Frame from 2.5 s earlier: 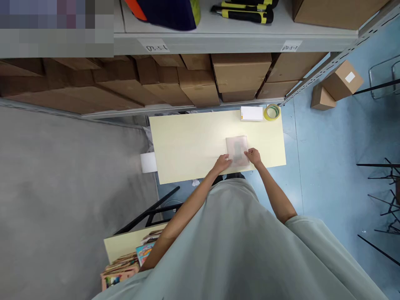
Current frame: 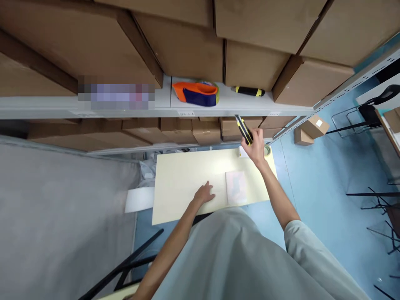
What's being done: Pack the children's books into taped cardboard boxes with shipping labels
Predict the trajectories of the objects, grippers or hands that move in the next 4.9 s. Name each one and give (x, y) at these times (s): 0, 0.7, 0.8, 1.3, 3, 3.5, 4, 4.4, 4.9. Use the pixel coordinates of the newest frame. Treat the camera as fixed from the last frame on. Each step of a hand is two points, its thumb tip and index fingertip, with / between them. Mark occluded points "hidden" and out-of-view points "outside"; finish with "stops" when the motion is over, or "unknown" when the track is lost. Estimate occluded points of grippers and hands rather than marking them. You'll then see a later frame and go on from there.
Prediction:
slim yellow and black utility knife: (244, 131) (225, 181) (226, 181) (227, 178) (227, 202) (230, 217) (244, 160) (239, 100) (244, 99)
left hand: (214, 195)/(213, 187) (215, 185)/(217, 176) (218, 184)/(218, 176) (219, 184)/(218, 175) unknown
right hand: (245, 137)/(247, 127) (226, 185)/(226, 176) (226, 184)/(226, 176) (229, 182)/(226, 175) (228, 209)/(226, 197) (235, 224)/(229, 212) (243, 163)/(243, 151) (241, 105)/(242, 96) (244, 111)/(242, 101)

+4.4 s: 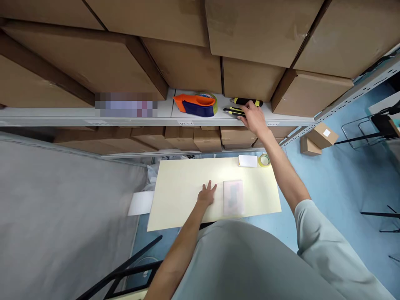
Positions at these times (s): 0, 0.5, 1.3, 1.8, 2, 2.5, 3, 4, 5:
book wrapped in white foam: (234, 197) (234, 197) (235, 195) (231, 197) (227, 193) (227, 192) (215, 196) (174, 196) (167, 182)
left hand: (213, 200)/(217, 184) (211, 200)/(217, 185) (218, 207)/(219, 198) unknown
right hand: (239, 116)/(241, 107) (242, 122)/(241, 112) (239, 199)/(243, 199) (236, 198)/(236, 192) (232, 196)/(235, 190) (232, 191)/(234, 186) (221, 193)/(225, 186) (185, 204)/(188, 197) (175, 184)/(179, 183)

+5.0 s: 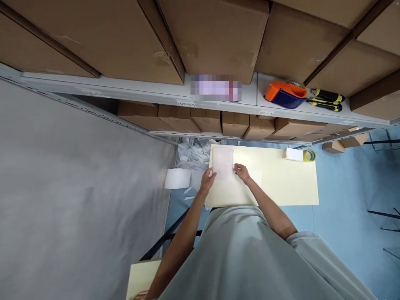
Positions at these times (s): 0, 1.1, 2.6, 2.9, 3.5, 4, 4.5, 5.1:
cardboard box with white label: hidden hidden hidden hidden outside (341, 240) (318, 194) (340, 202)
left hand: (219, 171)/(215, 168) outside outside outside outside (265, 220)/(254, 212) (264, 189)/(261, 184) (282, 190)/(276, 186)
right hand: (232, 166)/(233, 165) (224, 292)/(219, 275) outside outside outside/(285, 263) (329, 198)/(323, 193) (316, 186)/(308, 179) (319, 197)/(314, 186)

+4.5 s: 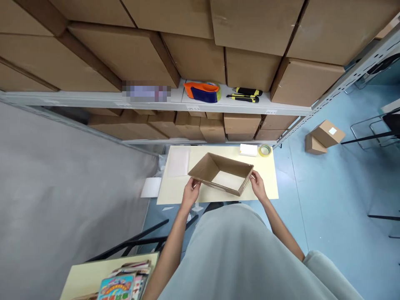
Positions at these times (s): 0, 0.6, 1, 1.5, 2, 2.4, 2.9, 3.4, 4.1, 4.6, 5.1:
cardboard box with white label: (221, 173) (219, 173) (209, 175) (213, 173) (216, 174) (220, 178) (232, 176) stops
left hand: (199, 182)/(200, 178) (200, 177)/(201, 174) (190, 178)/(191, 179) (196, 175)/(199, 177) (198, 179)/(199, 176) (202, 181)/(203, 178) (213, 176)/(214, 175) (214, 181)/(215, 180) (227, 188)/(225, 179) (215, 182)/(217, 172) (217, 178)/(218, 177)
right hand: (251, 176)/(249, 170) (245, 183)/(248, 175) (242, 187)/(243, 175) (243, 176)/(244, 169) (242, 177)/(246, 167) (248, 183)/(250, 172) (257, 185)/(259, 176) (256, 184)/(258, 175) (241, 182)/(243, 182) (255, 180)/(255, 170) (252, 177)/(251, 176)

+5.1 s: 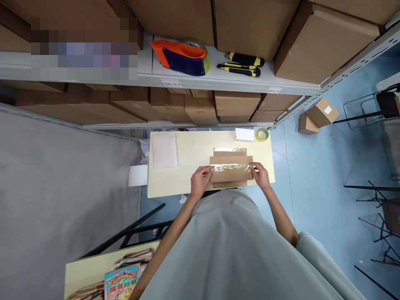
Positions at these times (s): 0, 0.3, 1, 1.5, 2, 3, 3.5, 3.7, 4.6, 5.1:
orange and blue tape dispenser: (180, 58) (180, 58) (178, 57) (177, 56) (223, 165) (229, 171) (228, 171) (228, 172) (223, 170) (228, 172)
left hand: (213, 169)/(213, 168) (214, 169)/(213, 169) (212, 170)/(213, 170) (211, 171)/(212, 170) (213, 169)/(214, 168) (211, 167)/(219, 171) (214, 170)/(217, 170) (215, 172)/(217, 170) (210, 167)/(212, 168) (200, 169)/(203, 170)
right hand: (251, 167)/(249, 165) (248, 162)/(247, 160) (182, 67)/(187, 53) (173, 67)/(187, 58) (224, 170)/(229, 170) (231, 176)/(236, 173) (230, 178)/(234, 174) (230, 178)/(235, 174) (223, 177)/(231, 173) (228, 180)/(238, 176)

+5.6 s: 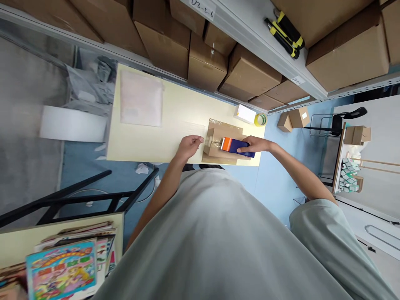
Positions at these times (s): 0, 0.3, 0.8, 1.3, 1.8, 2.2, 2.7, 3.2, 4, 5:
cardboard box with white label: (223, 142) (223, 142) (230, 144) (233, 146) (236, 145) (236, 145) (236, 145) stops
orange and blue tape dispenser: (238, 147) (237, 146) (240, 148) (247, 150) (275, 153) (273, 152) (279, 153) (266, 151) (266, 145) outside
left hand: (205, 138)/(203, 141) (215, 140)/(210, 139) (231, 162)/(223, 133) (229, 157)/(225, 133) (224, 157)/(229, 133) (223, 159)/(230, 133) (223, 158)/(227, 132) (221, 158)/(225, 132) (221, 157)/(226, 133) (217, 160)/(225, 136)
right hand: (236, 153)/(243, 152) (235, 152)/(241, 151) (237, 153)/(243, 152) (247, 156)/(251, 154) (273, 159)/(276, 157) (272, 157)/(273, 157) (277, 158)/(278, 158) (264, 156)/(268, 155) (264, 148)/(266, 146) outside

